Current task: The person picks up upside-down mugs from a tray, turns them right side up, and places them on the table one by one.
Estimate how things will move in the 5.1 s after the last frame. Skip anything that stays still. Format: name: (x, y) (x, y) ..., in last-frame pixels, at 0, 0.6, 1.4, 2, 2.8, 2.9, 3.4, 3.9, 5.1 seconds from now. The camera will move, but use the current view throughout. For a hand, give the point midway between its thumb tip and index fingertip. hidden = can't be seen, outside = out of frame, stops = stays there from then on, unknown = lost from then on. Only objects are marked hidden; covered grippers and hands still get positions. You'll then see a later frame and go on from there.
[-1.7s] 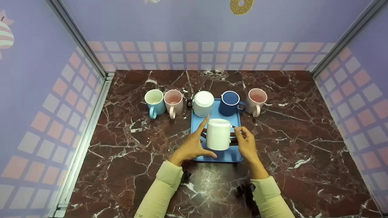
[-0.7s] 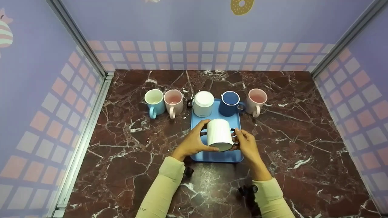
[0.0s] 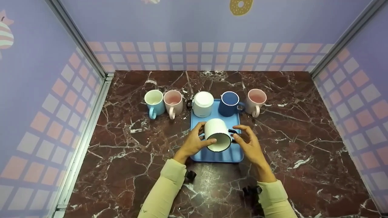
white ribbed mug with black handle: (218, 135) (216, 135) (216, 133) (216, 134) (216, 135) (217, 135) (220, 136) (220, 135) (240, 127)
left hand: (212, 130) (208, 127) (215, 130) (216, 130) (215, 132) (213, 132) (196, 129) (190, 132) (189, 131)
right hand: (232, 129) (228, 137) (228, 133) (227, 131) (228, 133) (229, 133) (231, 133) (232, 133) (251, 130)

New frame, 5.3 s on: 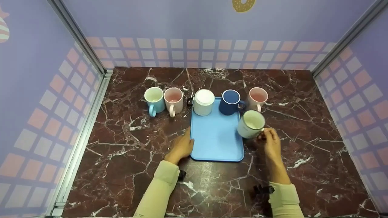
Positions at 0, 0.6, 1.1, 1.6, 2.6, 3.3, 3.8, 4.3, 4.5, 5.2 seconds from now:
white ribbed mug with black handle: (251, 124) (275, 123) (282, 116) (280, 109) (275, 103) stops
left hand: (190, 129) (190, 130) (190, 129) (190, 129) (190, 129) (190, 129) (190, 129) (188, 124) (187, 120) (190, 108)
right hand: (261, 129) (279, 131) (284, 125) (282, 117) (277, 109) (277, 108) (281, 111) (277, 114) (270, 114) (233, 113)

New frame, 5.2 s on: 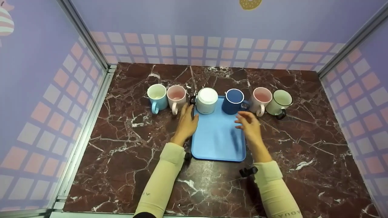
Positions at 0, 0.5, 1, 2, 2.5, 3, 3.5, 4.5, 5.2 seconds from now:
white ribbed mug with black handle: (206, 101) (206, 101) (207, 101) (209, 110) (216, 117) (222, 123) (223, 125) stops
left hand: (193, 106) (194, 104) (193, 103) (194, 111) (199, 117) (202, 117) (207, 121) stops
right hand: (236, 112) (218, 107) (210, 100) (209, 106) (215, 114) (221, 120) (222, 123) stops

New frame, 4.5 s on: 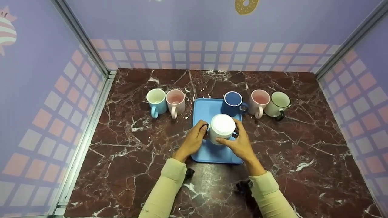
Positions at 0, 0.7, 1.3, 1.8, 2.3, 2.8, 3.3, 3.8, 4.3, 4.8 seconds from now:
left hand: (206, 125) (204, 125) (207, 126) (210, 131) (211, 130) (214, 130) (214, 130) (213, 128) (215, 129) (210, 124)

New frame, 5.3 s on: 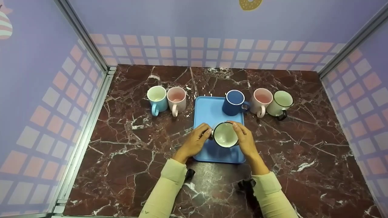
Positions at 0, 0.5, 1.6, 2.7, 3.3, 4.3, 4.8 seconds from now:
white ribbed mug with black handle: (226, 134) (225, 133) (223, 133) (223, 133) (220, 132) (218, 133) (211, 132)
left hand: (210, 131) (210, 131) (209, 127) (207, 127) (205, 127) (203, 129) (193, 130)
right hand: (229, 120) (229, 123) (220, 133) (221, 134) (233, 133) (243, 136) (242, 135)

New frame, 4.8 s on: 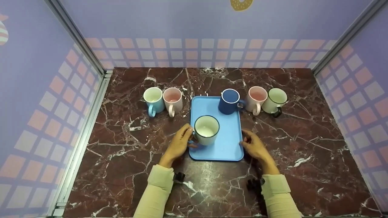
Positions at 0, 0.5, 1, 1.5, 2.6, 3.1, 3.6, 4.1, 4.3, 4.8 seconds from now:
white ribbed mug with black handle: (207, 130) (190, 127) (170, 125) (160, 123) (159, 118) stops
left hand: (190, 129) (175, 131) (159, 132) (151, 131) (150, 123) (149, 120) (148, 119) (144, 125) (146, 128) (167, 129)

